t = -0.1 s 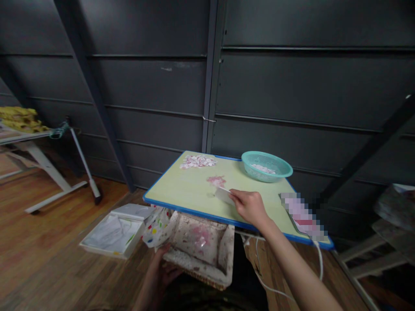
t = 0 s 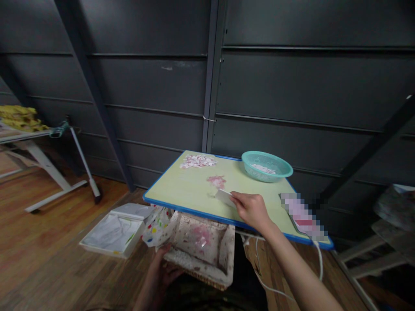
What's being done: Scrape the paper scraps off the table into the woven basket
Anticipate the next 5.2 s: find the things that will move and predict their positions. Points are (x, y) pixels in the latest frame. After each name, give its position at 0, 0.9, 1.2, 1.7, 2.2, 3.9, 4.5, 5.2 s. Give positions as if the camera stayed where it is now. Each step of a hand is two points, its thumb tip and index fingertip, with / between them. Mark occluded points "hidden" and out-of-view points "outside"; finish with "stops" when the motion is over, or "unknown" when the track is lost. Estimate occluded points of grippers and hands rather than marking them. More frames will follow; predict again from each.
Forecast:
white scraper card: (225, 198) (217, 201) (214, 211) (210, 209) (234, 191) (226, 192) (219, 200) (215, 212)
right hand: (233, 198)/(228, 199) (228, 203)/(221, 202) (229, 214)/(218, 213) (226, 214)/(213, 213) (242, 192)/(237, 190) (233, 192)/(227, 190) (228, 201)/(222, 200) (226, 215)/(217, 213)

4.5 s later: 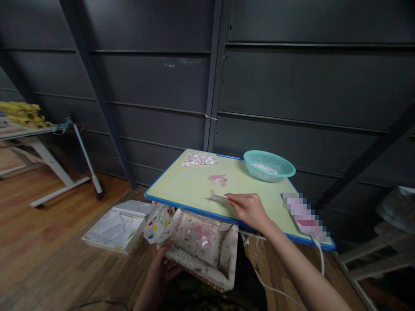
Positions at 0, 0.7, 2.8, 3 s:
white scraper card: (220, 199) (217, 210) (218, 199) (219, 196)
right hand: (230, 200)/(224, 199) (228, 213)/(219, 211) (217, 190)/(213, 187) (217, 189)/(213, 186)

